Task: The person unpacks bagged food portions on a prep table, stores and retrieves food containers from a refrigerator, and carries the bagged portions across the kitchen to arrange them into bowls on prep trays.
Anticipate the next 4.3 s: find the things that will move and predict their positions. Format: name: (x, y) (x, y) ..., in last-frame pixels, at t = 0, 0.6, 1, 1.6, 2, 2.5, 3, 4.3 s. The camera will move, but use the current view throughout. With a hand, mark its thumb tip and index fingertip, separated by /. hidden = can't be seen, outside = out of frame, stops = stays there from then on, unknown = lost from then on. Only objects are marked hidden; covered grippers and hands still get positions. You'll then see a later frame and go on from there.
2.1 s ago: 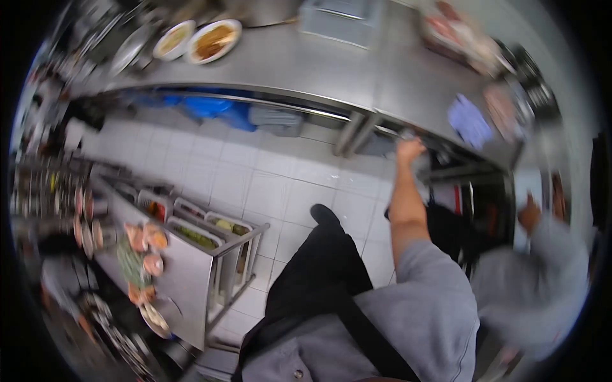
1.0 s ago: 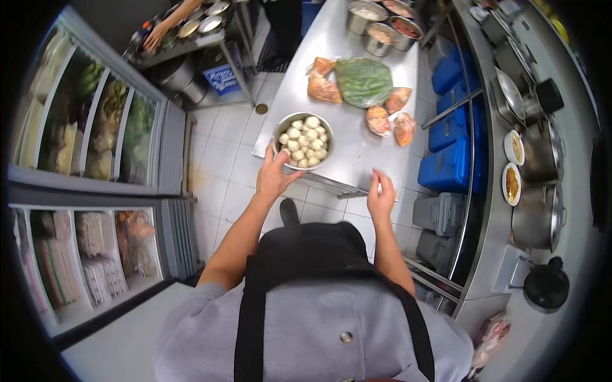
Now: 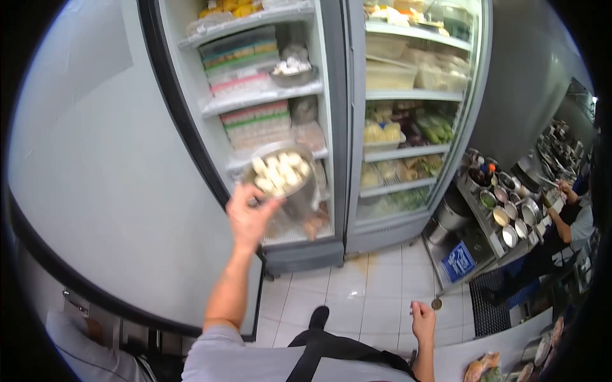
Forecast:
steel pot of white food balls: (282, 177) outside outside outside outside (187, 1) (200, 5) (210, 16)
clear bag of pale food: hidden hidden hidden (207, 25) (197, 28) (202, 23) outside outside
left hand: (280, 201)/(261, 202) outside outside unknown
right hand: (416, 303)/(413, 304) (368, 270)/(374, 270) (370, 269)/(375, 271) unknown

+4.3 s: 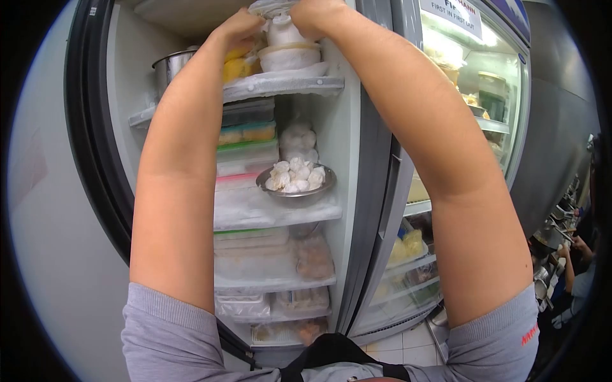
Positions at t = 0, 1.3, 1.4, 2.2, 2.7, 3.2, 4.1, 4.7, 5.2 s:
clear bag of pale food: (273, 11) (251, 27) (251, 28) (276, 28) (292, 29) hidden hidden hidden hidden
white lidded tub: (285, 31) (283, 26) (285, 27) (296, 44) (316, 80) (322, 249) (307, 230) (350, 320) (306, 252)
shallow steel bowl with frosty food scraps: (305, 230) (305, 230) (305, 230) (305, 230) (305, 230) (305, 230) (305, 230) (308, 227) (245, 285)
left hand: (265, 21)/(263, 16) (274, 9)/(227, 9) (270, 8)/(225, 11) unknown
right hand: (308, 26)/(302, 15) outside (276, 4)/(286, 0) unknown

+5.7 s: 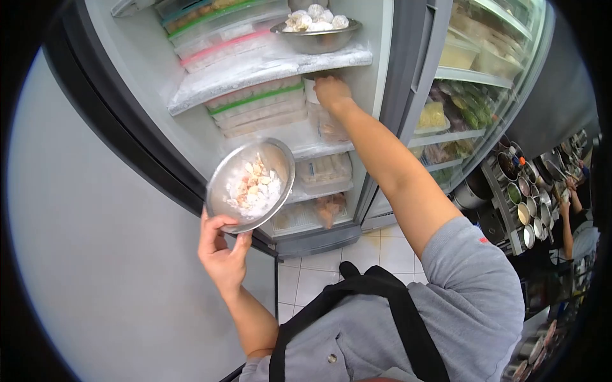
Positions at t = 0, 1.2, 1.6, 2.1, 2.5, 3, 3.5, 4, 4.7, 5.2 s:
gray refrigerator door: (105, 244) (105, 244) (105, 244) (105, 244) (105, 244) (105, 244) (108, 271) (337, 221) (363, 250) (376, 256)
right hand: (319, 89)/(320, 84) (454, 154)/(455, 154) (466, 185)/(465, 188) (420, 205)/(421, 207) (405, 246)/(406, 246) (439, 287)/(440, 282) (473, 324)/(472, 320) (489, 352)/(487, 350) outside outside

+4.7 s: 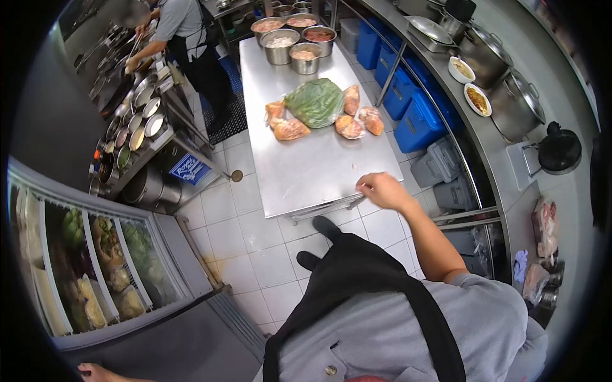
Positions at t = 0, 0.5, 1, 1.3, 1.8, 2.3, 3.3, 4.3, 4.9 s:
bunch of three bagged meat portions: (357, 117) (363, 113) (365, 110) (363, 118) (351, 136) (330, 143) (373, 129) (367, 140) (371, 139)
right hand: (359, 188)/(359, 187) (368, 112)/(365, 110) (365, 117)/(363, 118) (361, 115)/(359, 115) (346, 131)/(349, 138) (324, 138)/(324, 138) (376, 129)/(378, 139) (387, 162)/(383, 143) (393, 147)/(389, 141)

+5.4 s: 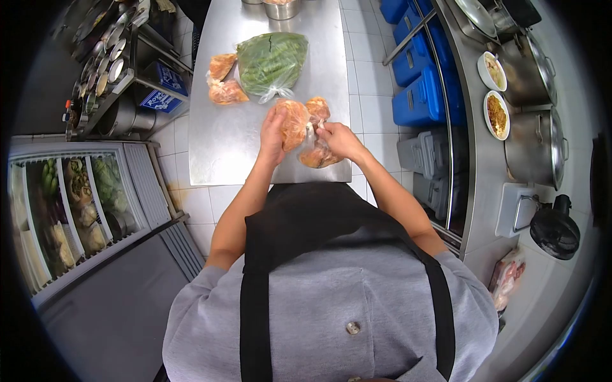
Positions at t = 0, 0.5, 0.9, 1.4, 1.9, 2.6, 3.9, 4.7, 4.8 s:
bunch of three bagged meat portions: (308, 129) (308, 128) (305, 130) (302, 129) (344, 140) (449, 104) outside outside outside
pair of bagged meat portions: (225, 80) (225, 80) (226, 79) (224, 85) (222, 85) (277, 59) outside outside outside
left hand: (281, 109)/(290, 104) (289, 107)/(282, 103) (215, 83)/(205, 86) (204, 79)/(202, 80) (220, 73)/(218, 78) (269, 34)/(276, 48) outside outside outside
right hand: (318, 130)/(321, 137) (314, 132)/(308, 137) (316, 130)/(310, 134) (314, 128)/(308, 132) (352, 140)/(347, 149) (454, 104)/(448, 110) outside outside outside

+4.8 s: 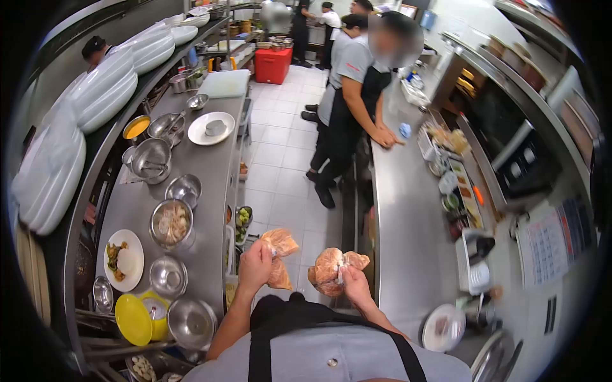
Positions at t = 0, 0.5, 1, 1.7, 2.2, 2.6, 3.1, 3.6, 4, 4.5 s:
bunch of three bagged meat portions: (335, 270) (295, 144) (301, 84) (327, 69) (331, 69) (330, 68) (309, 61) (306, 43) (301, 35) (302, 32)
pair of bagged meat portions: (278, 257) (255, 128) (272, 76) (280, 54) (290, 48) (293, 47) (289, 36) (282, 37) (277, 37) (274, 44)
left hand: (266, 247)/(264, 252) (246, 124)/(246, 129) (265, 73)/(265, 77) (275, 51)/(276, 54) (286, 45)/(285, 48) (290, 45)/(290, 47) (287, 36)/(286, 38) unknown
right hand: (342, 268)/(336, 271) (300, 140)/(296, 147) (305, 82)/(303, 88) (330, 67)/(330, 71) (334, 67)/(333, 71) (331, 66)/(331, 69) (312, 59)/(311, 62) (307, 42)/(307, 45) (303, 34)/(303, 36) (304, 30)/(304, 32)

